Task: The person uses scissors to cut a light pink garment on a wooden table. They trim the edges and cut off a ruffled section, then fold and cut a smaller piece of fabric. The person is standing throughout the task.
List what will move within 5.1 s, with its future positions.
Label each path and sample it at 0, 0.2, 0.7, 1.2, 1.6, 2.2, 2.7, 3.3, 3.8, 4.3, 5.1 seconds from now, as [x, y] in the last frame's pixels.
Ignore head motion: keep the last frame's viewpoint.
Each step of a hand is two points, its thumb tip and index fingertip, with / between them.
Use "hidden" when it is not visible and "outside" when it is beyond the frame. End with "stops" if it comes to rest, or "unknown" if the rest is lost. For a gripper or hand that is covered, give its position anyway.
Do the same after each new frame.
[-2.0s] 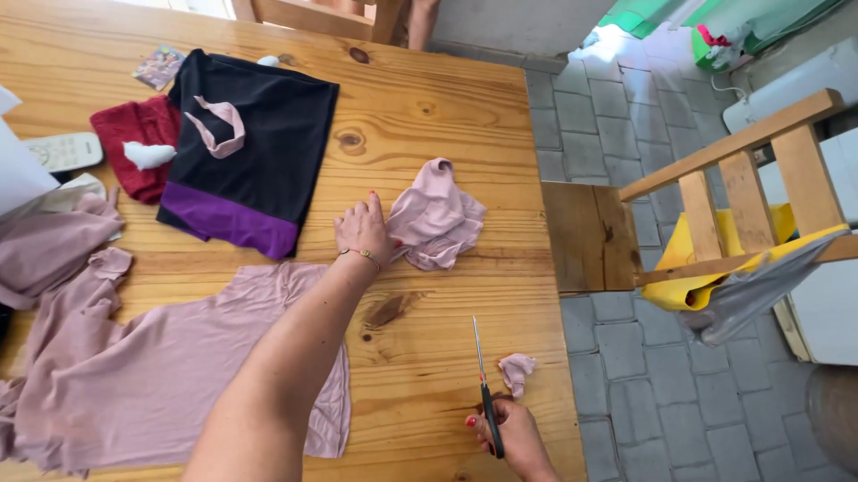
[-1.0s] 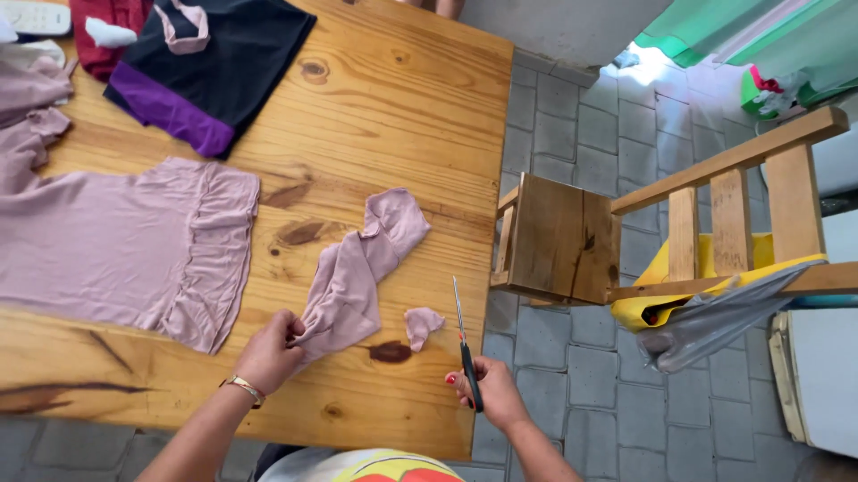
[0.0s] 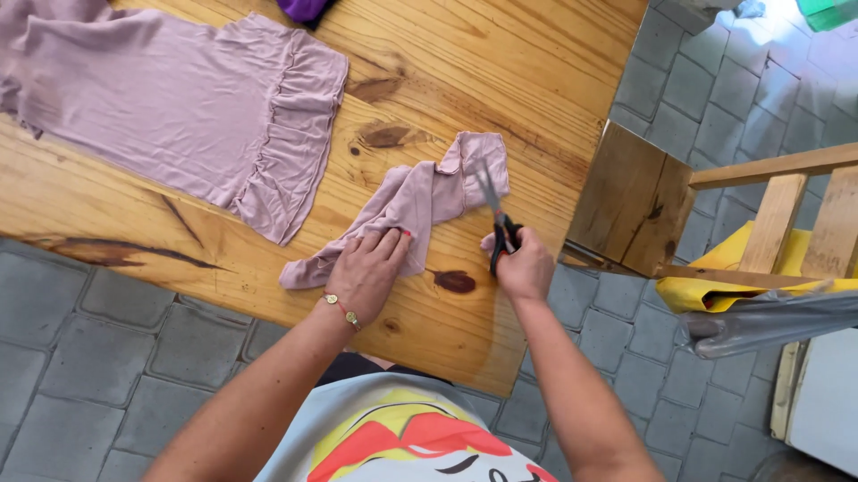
black-handled scissors: [499, 217] [569, 133] [480, 115] [647, 123] [716, 283] [545, 353] [546, 352] [534, 378] [493, 357] [533, 377] [537, 332]
smaller pink ruffled fabric piece: [406, 212] [404, 208] [406, 207] [430, 183] [443, 192] [416, 251] [413, 258] [415, 259] [412, 252] [419, 256] [427, 263]
small pink fabric scrap: [489, 244] [535, 158] [545, 139] stops
left hand: [397, 261]/[409, 237] [398, 263]/[407, 246] [400, 271]/[400, 264] [327, 179]/[340, 165] [301, 196]/[315, 198] [290, 271]/[300, 271] [289, 278]/[296, 279] [297, 286]/[309, 284] [443, 335]/[450, 317] [427, 367]/[444, 354] [408, 297]/[437, 269]
right hand: [484, 246]/[505, 244] [533, 165]/[562, 157] [494, 145]/[496, 142] [570, 162]/[591, 143] [622, 312]/[637, 290] [510, 375]/[519, 360] [511, 372]/[521, 355] [512, 398]/[516, 383] [474, 383]/[491, 367] [504, 395]/[520, 390] [522, 350]/[539, 347]

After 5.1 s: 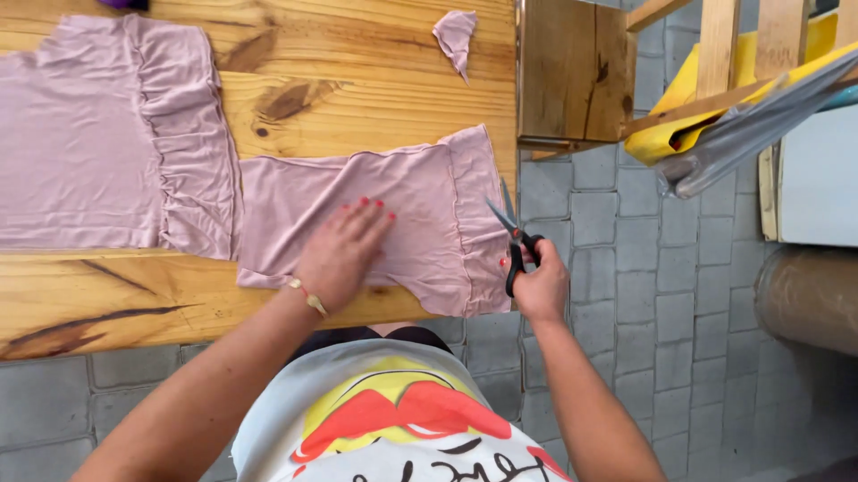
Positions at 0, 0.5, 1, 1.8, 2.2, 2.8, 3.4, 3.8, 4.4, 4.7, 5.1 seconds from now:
black-handled scissors: [516, 237] [428, 124] [446, 102] outside [506, 182] [505, 185] [455, 287] [566, 228] [511, 239] [454, 216] [428, 207]
smaller pink ruffled fabric piece: [382, 214] [373, 223] [366, 223] [405, 80] [382, 106] [367, 147] [373, 179] [385, 201] [392, 196] [368, 179] [323, 196]
left hand: [378, 255]/[394, 217] [268, 163]/[261, 162] [246, 181]/[239, 174] outside [235, 115]/[231, 119] [216, 157]/[215, 173] [523, 125]/[552, 128] [446, 165]/[439, 165] [507, 139]/[507, 135] [409, 51]/[405, 33] [225, 98]/[214, 94]
right hand: [507, 259]/[523, 250] [438, 138]/[443, 130] [453, 135]/[460, 125] [578, 39]/[608, 17] [482, 218]/[494, 204] [477, 232]/[490, 219] [403, 328]/[415, 315] [520, 248]/[532, 251] [463, 267]/[484, 260] [418, 248]/[438, 235] [413, 238]/[419, 225]

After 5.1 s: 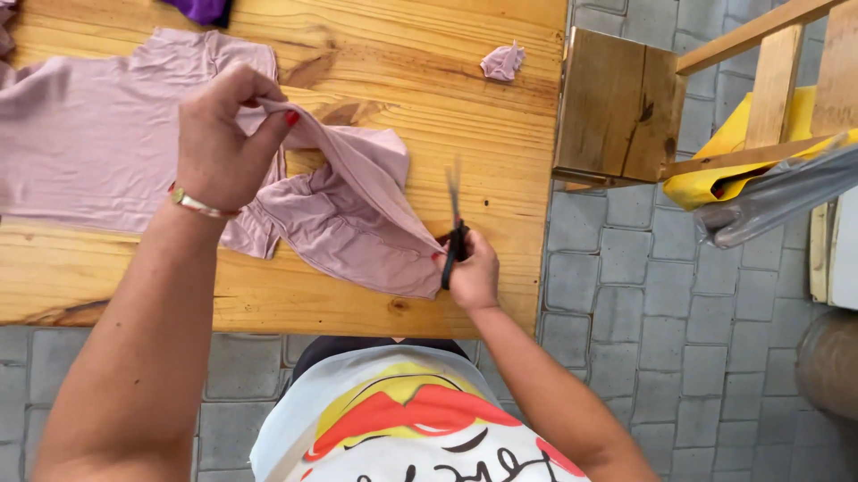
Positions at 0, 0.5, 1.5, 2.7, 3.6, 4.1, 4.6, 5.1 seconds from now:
black-handled scissors: [457, 228] [649, 235] [515, 221] [480, 287] stops
smaller pink ruffled fabric piece: [359, 208] [352, 303] [354, 271] [344, 294] stops
left hand: [286, 112]/[277, 108] [171, 283]/[175, 264] [440, 255]/[441, 252] [441, 283]/[445, 278] [442, 286]/[441, 276] [441, 285]/[444, 274] [438, 292]/[441, 281] [436, 289]/[438, 281]
right hand: [439, 256]/[446, 245] [567, 301]/[581, 281] [475, 268]/[490, 252] [482, 338]/[503, 297] [489, 328]/[514, 295] [488, 324]/[517, 307] stops

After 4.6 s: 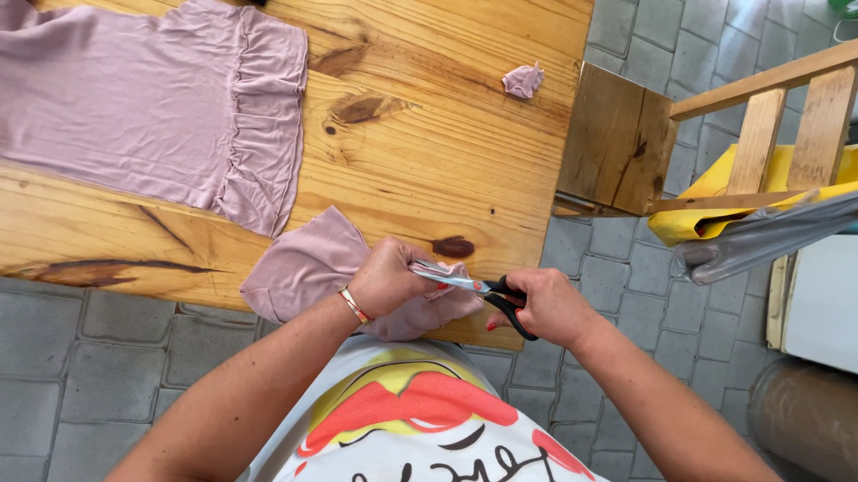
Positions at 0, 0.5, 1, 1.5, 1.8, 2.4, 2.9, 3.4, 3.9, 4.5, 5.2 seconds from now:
black-handled scissors: [479, 287] [481, 288] [491, 287] [498, 286] [498, 287] [495, 291] [489, 292] [485, 290] [479, 286] stops
smaller pink ruffled fabric piece: [349, 277] [349, 276] [356, 280] [364, 292] [365, 292] [367, 292] [355, 283] stops
left hand: [443, 289]/[447, 279] [441, 287]/[444, 279] [427, 278]/[436, 254] [399, 282]/[396, 273] [394, 265]/[406, 256] [404, 255]/[406, 269] [423, 275]/[427, 272] [425, 274]/[429, 268] [424, 273]/[427, 266] [423, 275]/[425, 269] [419, 279]/[425, 274]
right hand: [484, 327]/[512, 305] [488, 329]/[515, 309] [499, 325]/[528, 307] [503, 323]/[533, 309] [506, 324]/[534, 309] [503, 327]/[529, 311] [498, 330]/[527, 313] [495, 329]/[525, 315] [484, 327]/[514, 307] stops

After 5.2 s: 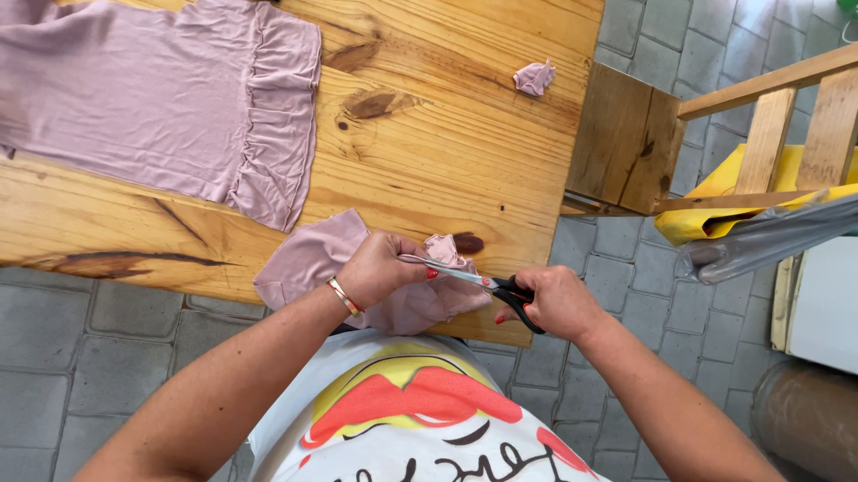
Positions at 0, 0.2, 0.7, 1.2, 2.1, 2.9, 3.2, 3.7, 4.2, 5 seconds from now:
black-handled scissors: [485, 283] [488, 284] [482, 282] [482, 281] [497, 285] [504, 287] [503, 288] [497, 290] stops
smaller pink ruffled fabric piece: [362, 281] [362, 282] [364, 282] [363, 281] [374, 291] stops
left hand: [430, 274]/[436, 269] [429, 271]/[435, 266] [434, 274]/[436, 270] [433, 279]/[437, 274] [404, 274]/[415, 261] [401, 265]/[414, 266] [406, 266]/[405, 260] [423, 274]/[418, 265] [429, 276]/[433, 270] [426, 278]/[429, 270]
right hand: [492, 318]/[524, 304] [495, 317]/[526, 306] [487, 320]/[516, 303] [485, 319]/[516, 304] [507, 321]/[540, 310] [512, 322]/[540, 313] [512, 324]/[540, 314] [503, 325]/[535, 314] stops

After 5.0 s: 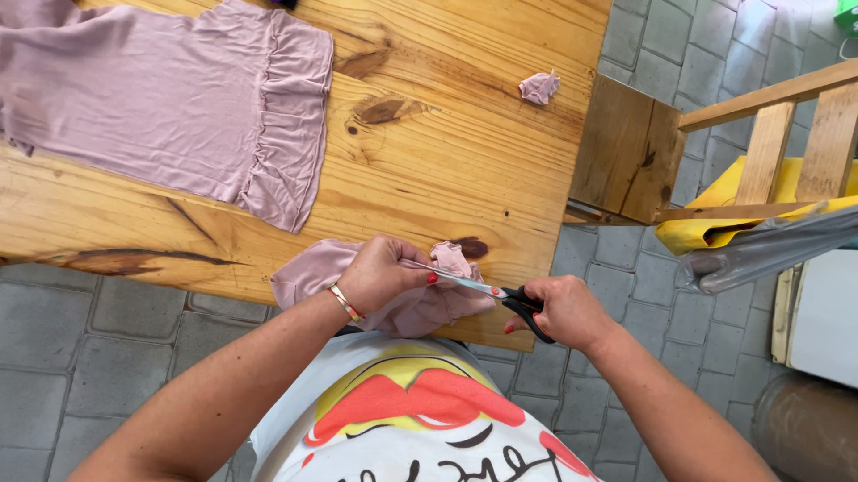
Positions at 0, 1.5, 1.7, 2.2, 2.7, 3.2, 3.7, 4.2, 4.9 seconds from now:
black-handled scissors: [496, 292] [484, 286] [487, 286] [499, 289] [496, 288] [493, 287] [482, 284] [477, 283] [488, 285]
left hand: [432, 281]/[435, 272] [431, 284]/[434, 275] [429, 281]/[431, 275] [402, 260]/[406, 261] [420, 279]/[426, 266] [435, 277]/[437, 272] [437, 280]/[438, 276] [442, 287]/[440, 280] [405, 259]/[412, 262]
right hand: [503, 328]/[535, 316] [489, 327]/[518, 308] [493, 322]/[525, 308] [506, 327]/[537, 314] [503, 323]/[535, 313] [497, 327]/[529, 311] [488, 325]/[518, 304] [482, 324]/[511, 300] [496, 322]/[525, 308]

